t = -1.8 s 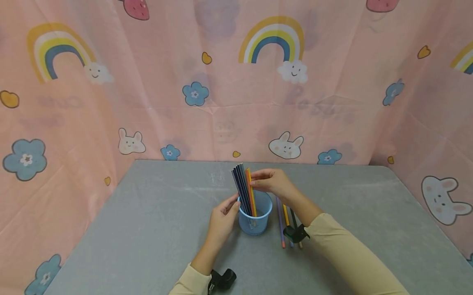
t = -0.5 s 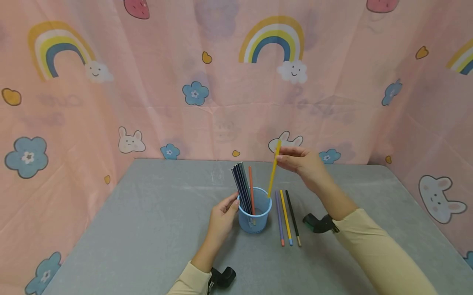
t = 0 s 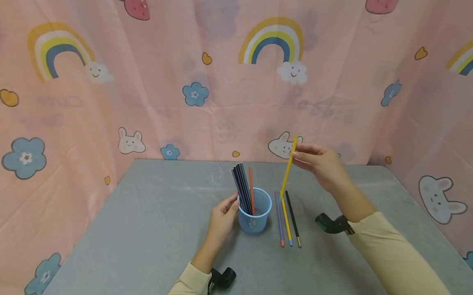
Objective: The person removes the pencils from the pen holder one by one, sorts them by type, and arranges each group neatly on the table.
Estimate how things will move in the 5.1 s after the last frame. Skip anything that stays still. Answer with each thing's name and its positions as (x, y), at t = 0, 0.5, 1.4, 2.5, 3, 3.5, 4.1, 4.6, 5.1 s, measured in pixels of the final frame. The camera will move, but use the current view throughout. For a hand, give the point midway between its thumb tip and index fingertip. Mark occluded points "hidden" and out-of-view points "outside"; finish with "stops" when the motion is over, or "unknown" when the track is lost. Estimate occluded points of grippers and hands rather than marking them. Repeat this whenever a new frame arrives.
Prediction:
yellow pencil with blue eraser: hidden (306, 182) (308, 202) (300, 217) (299, 219) (297, 225) stops
right hand: (298, 150) (308, 160) (308, 179) (303, 197) (301, 199) (287, 178) (266, 176) (258, 175) (257, 176)

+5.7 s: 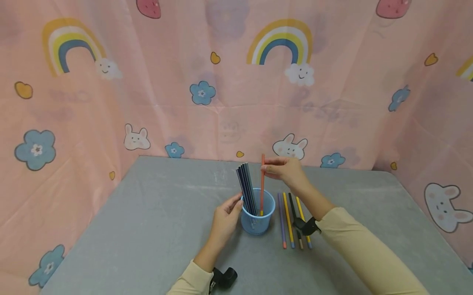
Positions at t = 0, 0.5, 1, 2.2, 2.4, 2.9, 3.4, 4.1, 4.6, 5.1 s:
orange pencil with yellow eraser: (262, 185) (267, 180) (276, 176) (309, 191) (311, 196) (315, 207) (313, 213) (309, 215) (308, 218) (303, 196)
right hand: (269, 164) (273, 157) (284, 154) (313, 167) (315, 172) (318, 183) (315, 190) (311, 195) (310, 198) (309, 192)

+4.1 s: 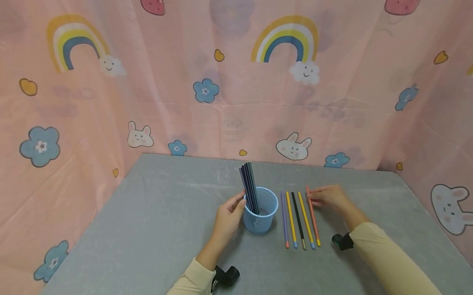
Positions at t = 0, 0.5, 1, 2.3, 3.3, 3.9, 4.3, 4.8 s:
orange pencil with yellow eraser: (313, 216) (312, 218) (307, 196) stops
dark striped pencil with white eraser: hidden hidden hidden hidden hidden (249, 190) (247, 191) (237, 171)
left hand: (252, 195) (252, 195) (252, 195) (252, 195) (251, 189) (254, 180) (252, 179) (238, 156)
right hand: (314, 195) (314, 198) (313, 192) (282, 192) stops

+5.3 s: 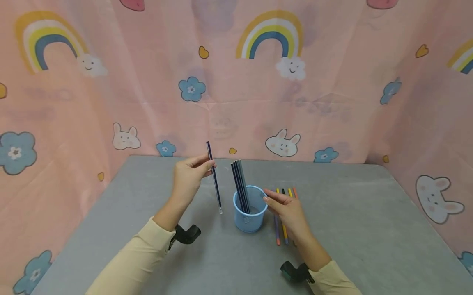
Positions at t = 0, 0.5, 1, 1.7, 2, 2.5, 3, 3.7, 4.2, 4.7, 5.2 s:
dark striped pencil with white eraser: (214, 178) (219, 202) (218, 207) (219, 212) (219, 213) (219, 214) stops
dark striped pencil with white eraser: hidden hidden hidden hidden hidden hidden hidden hidden (238, 189) (232, 181) (220, 171)
left hand: (221, 158) (229, 180) (229, 187) (231, 194) (230, 194) (229, 193) (233, 176) (242, 178) (244, 178) (237, 166) (223, 154)

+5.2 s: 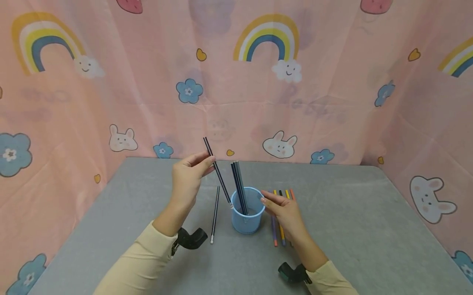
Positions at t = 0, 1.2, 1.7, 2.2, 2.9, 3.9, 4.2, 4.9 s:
dark striped pencil with white eraser: (218, 172) (208, 205) (207, 211) stops
left hand: (220, 155) (218, 184) (219, 192) (220, 193) (221, 195) (239, 179) (243, 177) (241, 173)

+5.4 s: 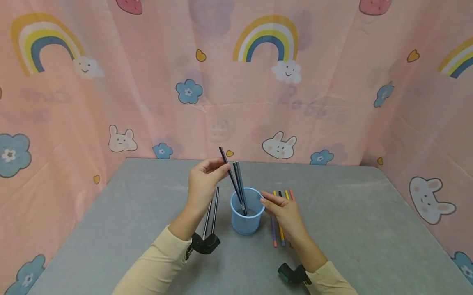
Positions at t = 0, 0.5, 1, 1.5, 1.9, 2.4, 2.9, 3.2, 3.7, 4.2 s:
dark striped pencil with white eraser: (232, 179) (219, 171) (211, 175) (208, 187) (206, 197) (201, 207) (201, 211) stops
left hand: (235, 163) (220, 155) (214, 157) (217, 166) (216, 176) (214, 186) (213, 191) stops

